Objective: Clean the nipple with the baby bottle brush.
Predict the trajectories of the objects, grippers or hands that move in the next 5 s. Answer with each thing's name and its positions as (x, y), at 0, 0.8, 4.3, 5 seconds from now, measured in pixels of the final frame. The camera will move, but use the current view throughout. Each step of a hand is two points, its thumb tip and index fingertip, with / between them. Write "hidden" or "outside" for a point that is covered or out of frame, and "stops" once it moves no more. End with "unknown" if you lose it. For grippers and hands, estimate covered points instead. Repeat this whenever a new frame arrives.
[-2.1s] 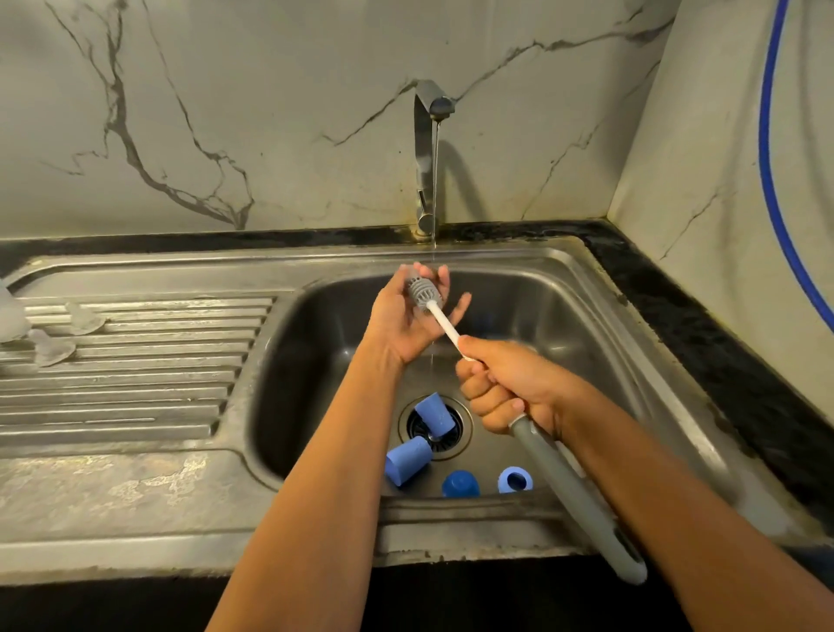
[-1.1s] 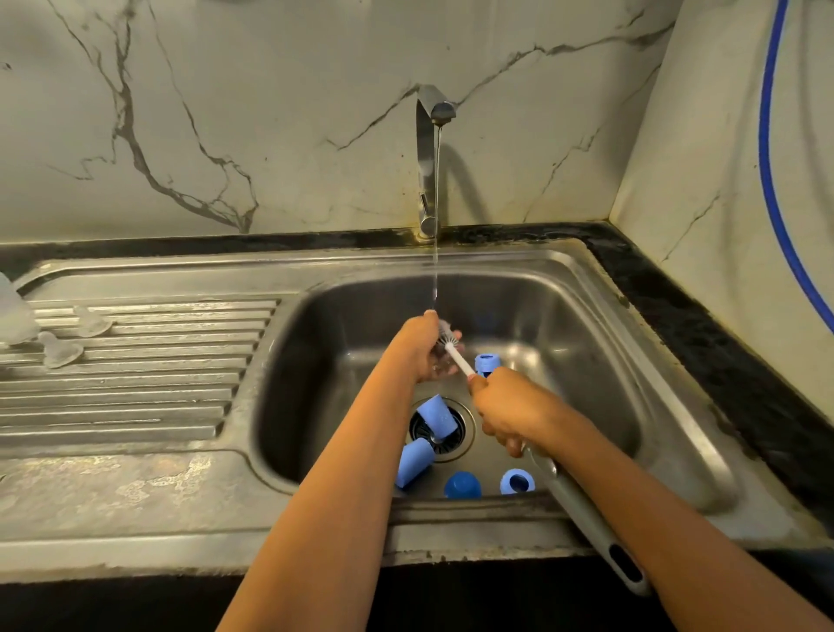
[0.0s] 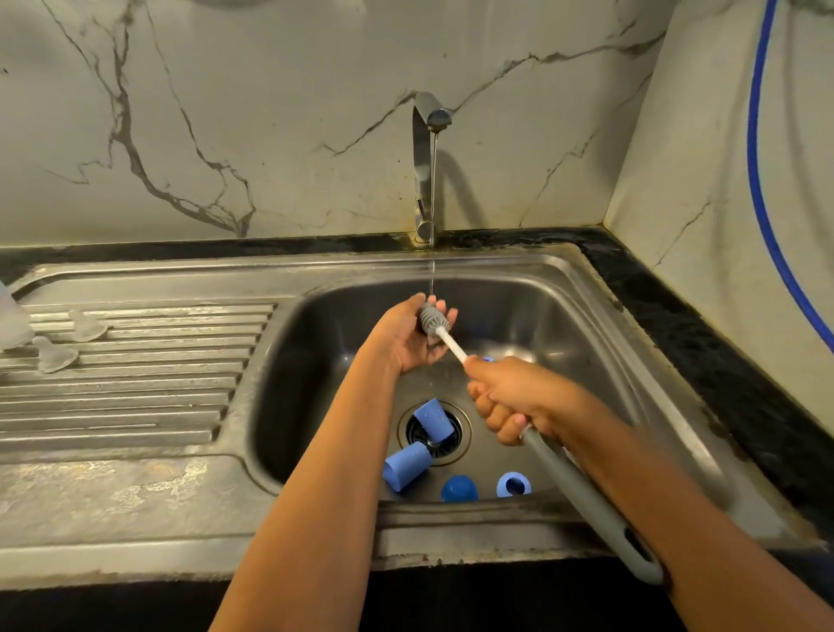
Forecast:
grey and white bottle brush: (457, 351) (488, 362) (493, 350) (493, 351)
clear silicone bottle nipple: (426, 310) (431, 284) (435, 283) (439, 292)
left hand: (424, 297)/(436, 299) (436, 280)/(435, 283) (432, 279)/(430, 261) (436, 284)/(432, 282)
right hand: (463, 363)/(477, 390) (498, 388)/(491, 401) (504, 378)/(500, 385) (505, 377)/(494, 381)

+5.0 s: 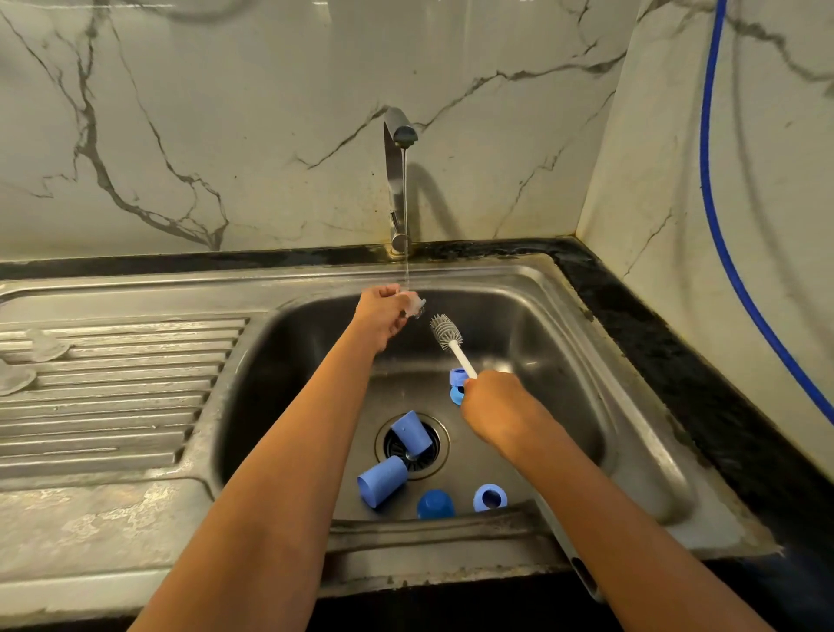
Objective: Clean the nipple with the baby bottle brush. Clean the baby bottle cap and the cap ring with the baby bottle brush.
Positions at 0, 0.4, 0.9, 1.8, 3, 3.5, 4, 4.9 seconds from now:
grey and white bottle brush: (465, 362) (457, 363) (444, 368) (279, 365) (298, 361) (442, 347) (477, 363) (480, 352)
clear silicone bottle nipple: (413, 304) (391, 278) (356, 329) (89, 340) outside stops
sky-blue bottle cap ring: (457, 395) (457, 395) (457, 395) (457, 395) (457, 395) (457, 395) (457, 395) (433, 362)
left hand: (411, 296)/(407, 293) (388, 270)/(376, 248) (351, 321)/(350, 313) (83, 330)/(71, 323) (75, 313)/(43, 296) (360, 365)/(353, 353) (425, 397)/(436, 373) (433, 367)/(428, 365)
right hand: (478, 389)/(467, 393) (467, 391)/(457, 390) (461, 391)/(451, 404) (295, 379)/(296, 410) (312, 375)/(313, 411) (450, 361)/(450, 390) (488, 377)/(487, 398) (489, 365)/(490, 394)

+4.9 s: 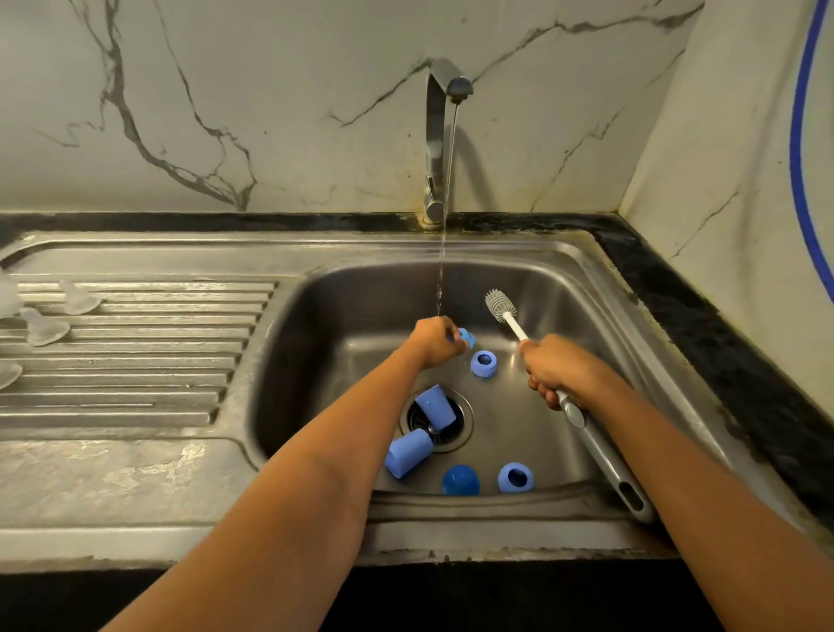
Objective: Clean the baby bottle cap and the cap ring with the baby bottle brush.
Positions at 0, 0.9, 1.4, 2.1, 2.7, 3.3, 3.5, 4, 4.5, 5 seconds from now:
grey and white bottle brush: (517, 330) (513, 317) (492, 321) (461, 344) (460, 337) (478, 324) (500, 309) (484, 324) (487, 312) (491, 317)
sky-blue bottle cap ring: (465, 337) (444, 267) (457, 306) (413, 316) (409, 303) (425, 288) (458, 292) (426, 291) (481, 305) (432, 287)
left hand: (462, 343)/(457, 341) (451, 259)/(437, 272) (450, 283)/(452, 287) (404, 290)/(408, 299) (405, 282)/(407, 286) (407, 278)/(422, 282) (437, 281)/(454, 282) (408, 285)/(427, 283) (453, 289)/(474, 298) (422, 281)/(434, 287)
right hand: (526, 344)/(525, 373) (526, 334)/(523, 366) (503, 332)/(502, 367) (476, 355)/(480, 387) (475, 350)/(482, 385) (493, 338)/(501, 378) (513, 320)/(516, 361) (501, 342)/(498, 376) (500, 322)/(509, 364) (504, 330)/(511, 368)

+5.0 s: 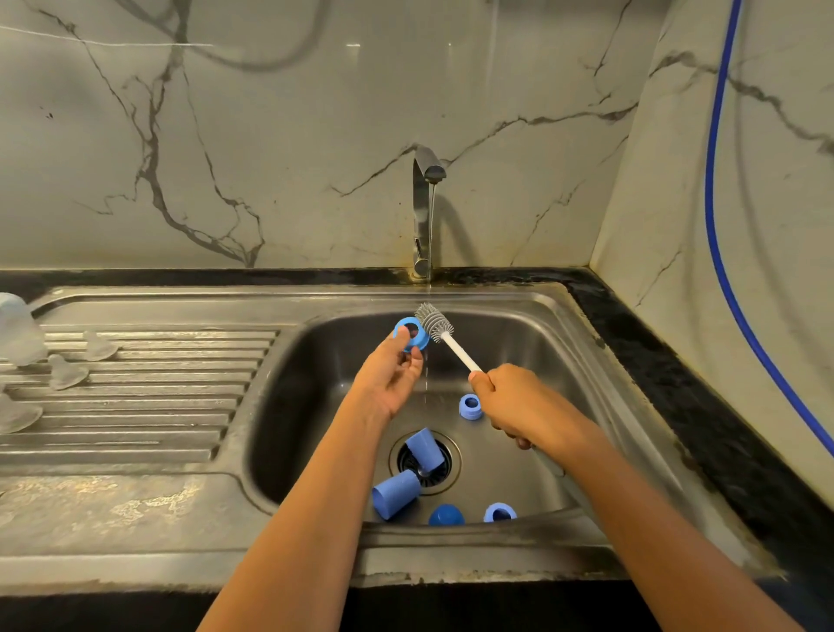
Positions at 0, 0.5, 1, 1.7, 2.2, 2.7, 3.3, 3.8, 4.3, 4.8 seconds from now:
sky-blue bottle cap ring: (410, 334) (405, 343) (423, 348) (404, 340) (423, 337) (414, 339) (408, 346) (395, 347) (413, 349) (414, 348)
left hand: (407, 328)/(419, 334) (400, 329)/(413, 333) (421, 334)/(428, 335) (411, 330)/(418, 342) (424, 326)/(433, 325) (419, 327)/(421, 326) (415, 328)/(415, 336) (399, 327)/(403, 335) (420, 333)/(422, 333) (418, 332)/(421, 332)
right hand: (478, 372)/(486, 406) (468, 373)/(480, 408) (476, 365)/(486, 404) (471, 370)/(482, 408) (476, 356)/(492, 399) (483, 362)/(495, 406) (480, 371)/(495, 412) (476, 378)/(496, 412) (485, 372)/(502, 410) (490, 371)/(506, 404)

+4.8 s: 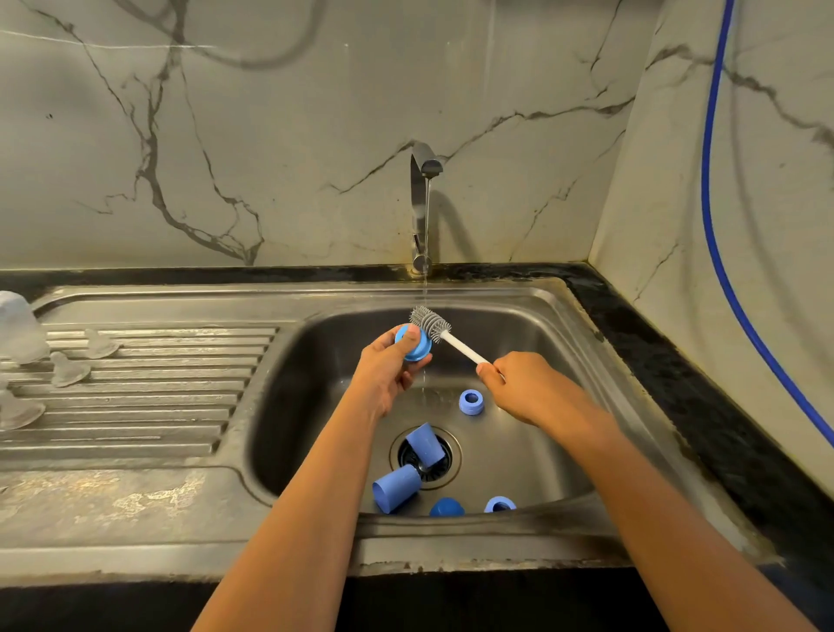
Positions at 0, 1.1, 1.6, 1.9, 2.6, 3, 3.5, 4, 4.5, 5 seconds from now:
grey and white bottle brush: (470, 353) (461, 369) (468, 349) (470, 342) (482, 342) (508, 324) (513, 325) (478, 351) (465, 359) (462, 361)
sky-blue bottle cap ring: (413, 343) (384, 330) (413, 337) (425, 338) (454, 359) (426, 297) (419, 284) (434, 304) (426, 318) (424, 324)
left hand: (417, 327)/(420, 327) (395, 322)/(399, 336) (416, 324)/(427, 336) (426, 325)/(433, 326) (459, 349)/(461, 350) (430, 297)/(425, 288) (414, 267)/(422, 278) (425, 295)/(440, 316) (419, 305)/(429, 330) (419, 306)/(431, 335)
right hand: (489, 365)/(505, 397) (477, 373)/(503, 404) (483, 355)/(503, 394) (484, 352)/(505, 391) (496, 351)/(508, 385) (520, 335)/(530, 370) (524, 336)/(532, 365) (493, 358)/(513, 393) (485, 365)/(503, 404) (483, 369)/(499, 405)

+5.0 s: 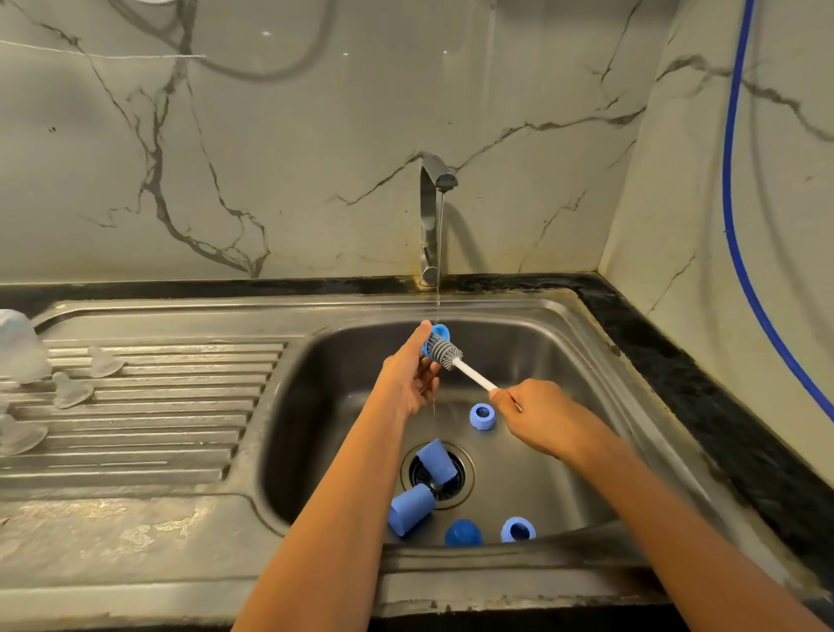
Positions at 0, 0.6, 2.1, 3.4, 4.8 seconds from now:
sky-blue bottle cap ring: (437, 339) (436, 340) (454, 333) (438, 338) (439, 334)
left hand: (432, 321)/(443, 350) (430, 321)/(436, 350) (451, 328)/(474, 331) (434, 319)/(452, 347) (437, 317)/(452, 344)
right hand: (501, 387)/(519, 426) (498, 394)/(518, 430) (487, 374)/(504, 403) (482, 394)/(499, 420) (496, 378)/(509, 418)

